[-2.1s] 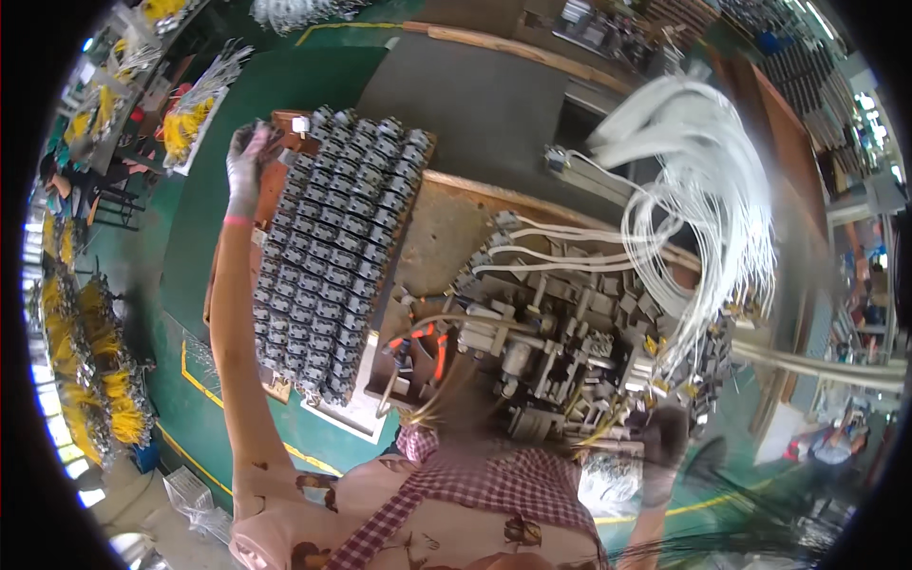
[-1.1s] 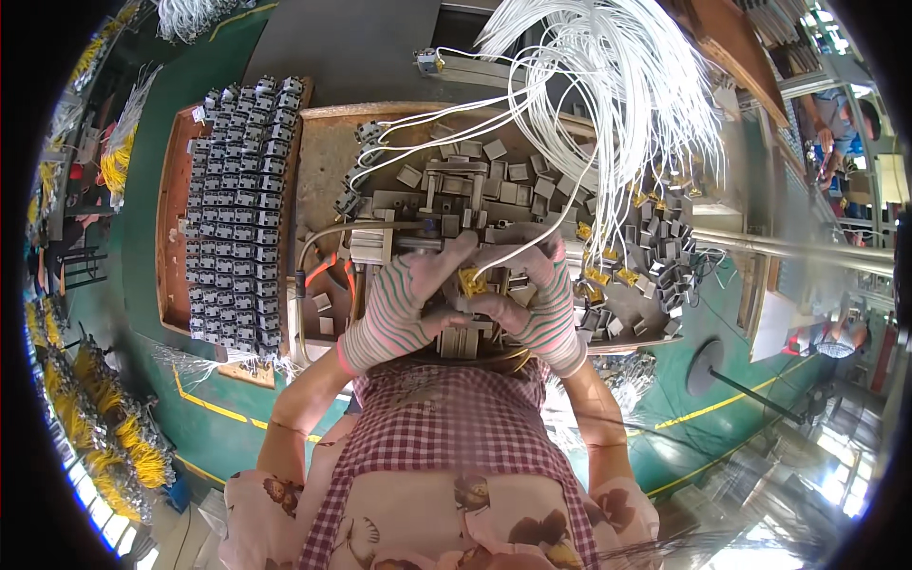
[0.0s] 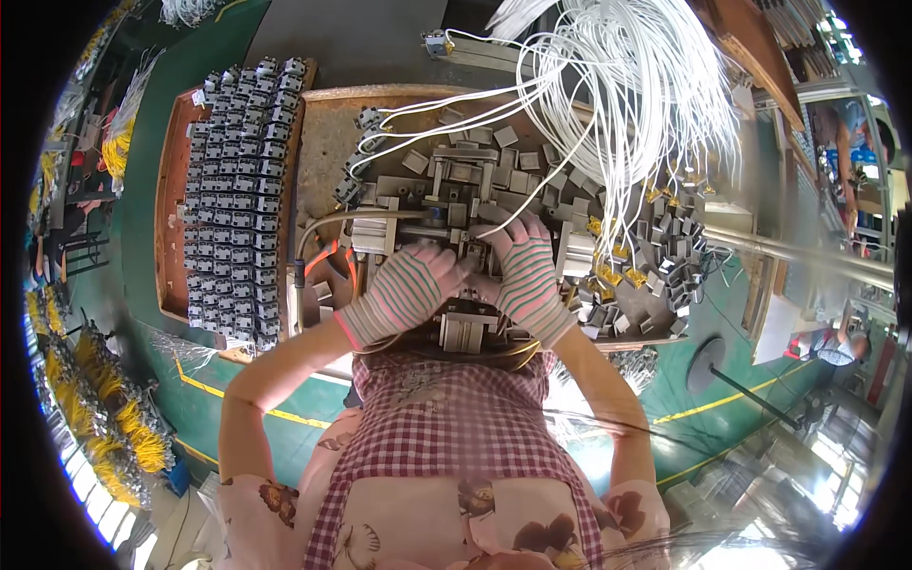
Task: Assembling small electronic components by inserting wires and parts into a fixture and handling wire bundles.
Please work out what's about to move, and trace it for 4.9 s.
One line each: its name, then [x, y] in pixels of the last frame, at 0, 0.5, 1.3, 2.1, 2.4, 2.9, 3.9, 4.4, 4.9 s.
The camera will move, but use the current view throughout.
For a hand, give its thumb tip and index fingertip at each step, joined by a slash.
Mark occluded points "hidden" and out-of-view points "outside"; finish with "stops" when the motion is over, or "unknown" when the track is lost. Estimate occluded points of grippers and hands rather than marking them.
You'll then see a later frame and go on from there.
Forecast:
white wire with yellow terminal: [543, 185] [552, 183] [468, 111] hidden hidden hidden hidden hidden hidden
grey switch block: hidden hidden hidden [193, 146] [180, 154] [168, 159] [475, 311] [478, 272] [472, 261]
white wire with yellow terminal: hidden hidden hidden hidden hidden [566, 235] [509, 207] [514, 174] [513, 171]
left hand: [457, 287]/[469, 259] [451, 281]/[466, 256] [407, 140]/[400, 127] [194, 148]/[189, 137] [182, 158]/[175, 163] [191, 148]/[185, 138] [473, 329]/[470, 273] [461, 295]/[464, 254] [449, 293]/[469, 266]
right hand: [471, 283]/[475, 230] [499, 248]/[505, 219] [562, 335]/[565, 310] [557, 319]/[555, 305] [555, 309]/[546, 297] [536, 329]/[546, 287] [470, 325]/[483, 273] [476, 295]/[483, 239] [472, 288]/[477, 235]

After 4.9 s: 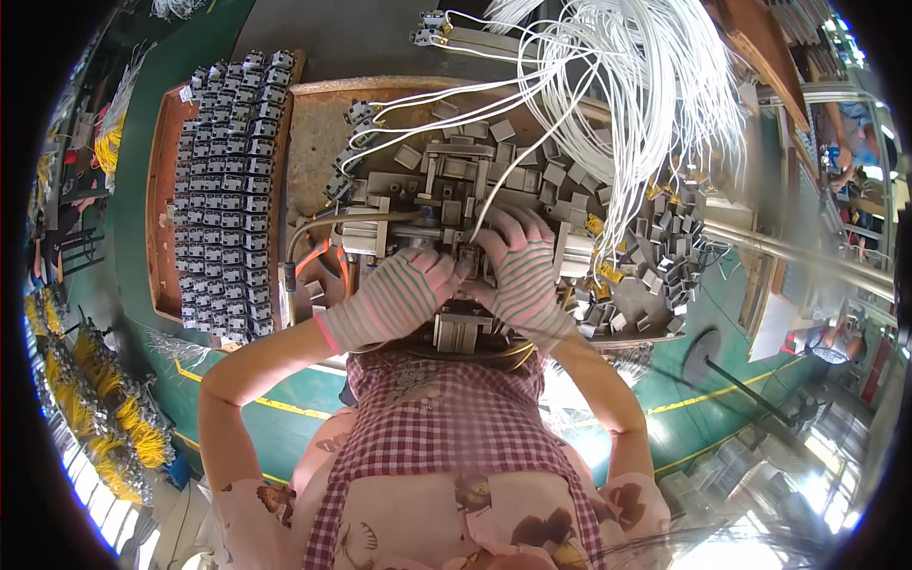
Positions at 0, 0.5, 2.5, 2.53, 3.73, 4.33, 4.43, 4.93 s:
grey switch block: hidden hidden [381, 277] [415, 279] [471, 288] [466, 259] [466, 258] [471, 234]
white wire with yellow terminal: hidden hidden [523, 237] [529, 224] [528, 198] [525, 179] [525, 175] [532, 166]
left hand: [443, 294]/[464, 266] [442, 286]/[455, 263] [343, 329]/[344, 241] [394, 334]/[392, 242] [470, 303]/[467, 257] [443, 280]/[464, 256] [441, 278]/[460, 255] [482, 275]/[481, 224]
right hand: [467, 289]/[472, 236] [468, 278]/[485, 224] [490, 338]/[498, 290] [479, 328]/[488, 284] [463, 332]/[477, 256] [474, 275]/[484, 227] [508, 275]/[534, 233] [593, 339]/[602, 325]

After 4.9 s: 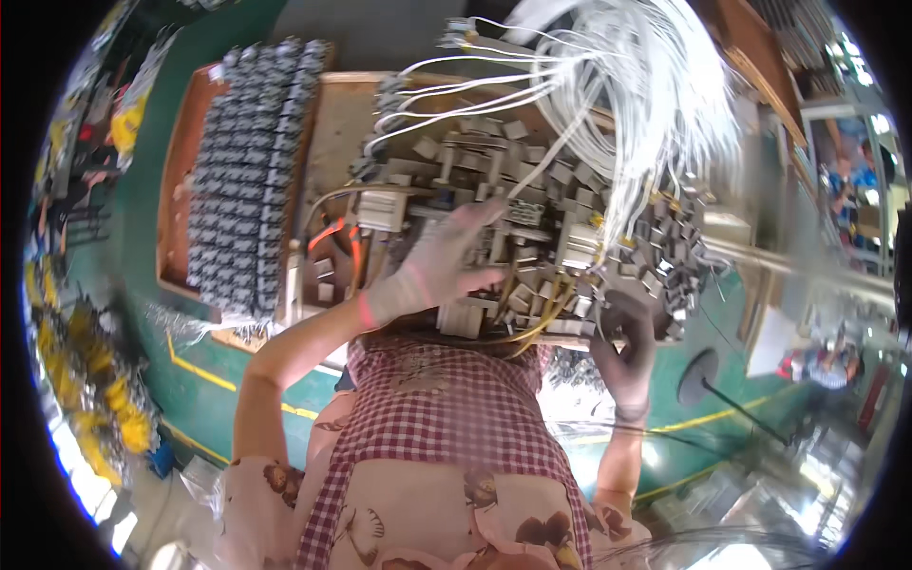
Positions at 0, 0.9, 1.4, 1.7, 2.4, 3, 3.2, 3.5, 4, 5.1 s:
grey switch block: [487, 221] [451, 202] [451, 202] [451, 202] [451, 202] [455, 210] [454, 209] [452, 210] [487, 260] hidden
white wire with yellow terminal: [549, 158] [515, 144] [515, 144] [515, 144] [515, 144] [514, 148] [514, 149] [514, 149] [541, 183] hidden
grey switch block: hidden [184, 271] [168, 274] [415, 276] [479, 315] [489, 241] [491, 233] [485, 238] [503, 255] hidden
white wire with yellow terminal: hidden hidden [594, 264] [603, 264] [568, 229] [548, 168] [544, 164] [534, 163] [543, 190] hidden
left hand: [495, 257]/[498, 209] [193, 263]/[181, 255] [170, 279]/[158, 264] [407, 307]/[414, 233] [474, 336]/[480, 274] [465, 262]/[477, 241] [466, 257]/[474, 239] [470, 256]/[474, 234] [489, 277]/[497, 254] [181, 269]/[171, 261]
right hand: [598, 327]/[606, 312] [694, 352]/[678, 357] [537, 347]/[535, 323] [509, 327]/[523, 293] [481, 343]/[489, 280] [481, 260]/[492, 211] [491, 230]/[498, 209] [493, 218]/[498, 213] [606, 267]/[610, 262] [593, 304]/[595, 305]

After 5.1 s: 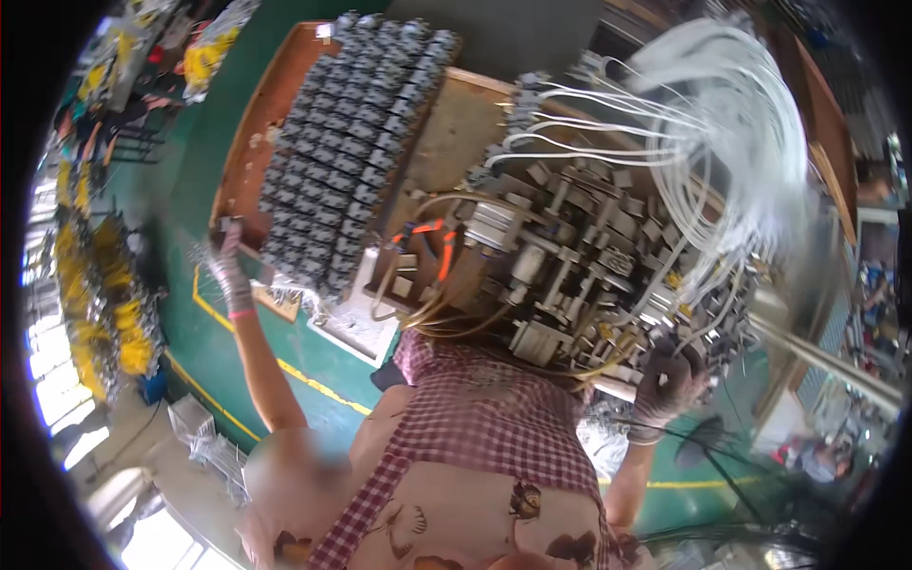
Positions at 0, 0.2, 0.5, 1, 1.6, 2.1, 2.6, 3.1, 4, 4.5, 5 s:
grey switch block: [231, 227] [286, 198] [566, 313] [559, 330] [561, 321] [574, 297] [578, 284] [568, 281] [590, 260] hidden hidden
white wire with yellow terminal: [724, 306] [721, 311] [669, 300] [659, 291] [661, 281] [654, 253] [656, 239] [651, 234] [656, 224] hidden hidden
grey switch block: hidden hidden hidden hidden hidden hidden hidden hidden hidden [249, 221] [231, 212]
left hand: [237, 223]/[227, 212] [284, 231]/[285, 188] [555, 355]/[578, 273] [535, 336]/[592, 287] [554, 350]/[585, 284] [563, 301]/[565, 256] [545, 298]/[574, 279] [536, 290]/[559, 276] [597, 245]/[594, 234] [258, 209]/[250, 198] [236, 209]/[232, 197]
right hand: [652, 355]/[656, 357] [658, 372]/[671, 344] [579, 352]/[612, 312] [557, 345]/[593, 309] [558, 337]/[594, 300] [557, 321]/[584, 274] [562, 300]/[589, 254] [563, 295]/[599, 255] [635, 408]/[660, 339] [627, 399]/[644, 383] [626, 408]/[651, 398]

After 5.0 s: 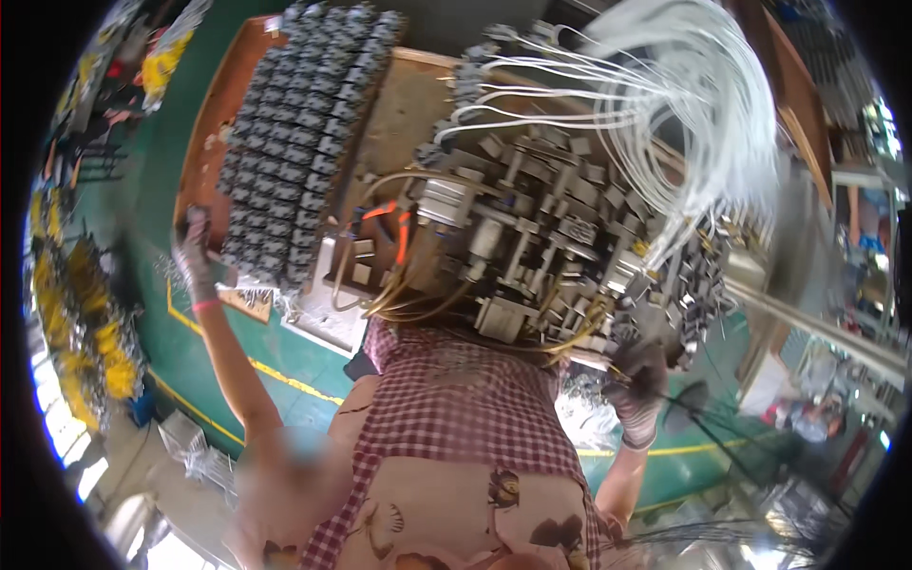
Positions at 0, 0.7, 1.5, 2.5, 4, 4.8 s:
grey switch block: [194, 218] [533, 301] [531, 268] [534, 258] [427, 124] [427, 124]
white wire with yellow terminal: hidden [632, 262] [611, 209] [613, 206] hidden hidden
grey switch block: hidden hidden hidden hidden [195, 241] [204, 193]
left hand: [199, 214]/[195, 203] [533, 338]/[570, 250] [534, 284]/[527, 236] [497, 276]/[525, 256] [207, 230]/[200, 221] [197, 200]/[194, 175]
right hand: [602, 381]/[628, 369] [534, 324]/[570, 299] [514, 299]/[548, 244] [533, 268]/[569, 221] [673, 316]/[687, 302] [629, 330]/[642, 315]

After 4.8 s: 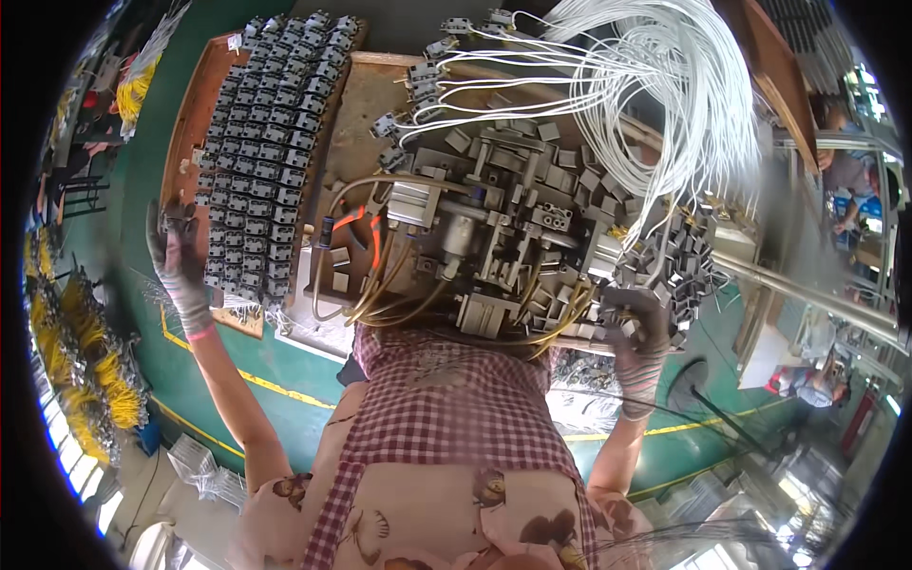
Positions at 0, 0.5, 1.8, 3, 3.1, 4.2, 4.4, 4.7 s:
grey switch block: [177, 219] [505, 288] [515, 265] [516, 302] [516, 301] [512, 284] [511, 281] [530, 288]
white wire with yellow terminal: [665, 239] [595, 225] [580, 203] hidden hidden hidden hidden hidden
left hand: [170, 227]/[165, 202] [504, 329]/[508, 221] [504, 275]/[483, 218] [510, 325]/[532, 278] [509, 325]/[533, 275] [496, 301]/[510, 252] [489, 291]/[514, 245] [488, 299]/[535, 272]
right hand: [613, 317]/[626, 300] [510, 300]/[532, 259] [501, 290]/[524, 236] [526, 318]/[512, 278] [524, 319]/[511, 279] [506, 309]/[528, 275] [510, 308]/[532, 273] [530, 306]/[546, 280]

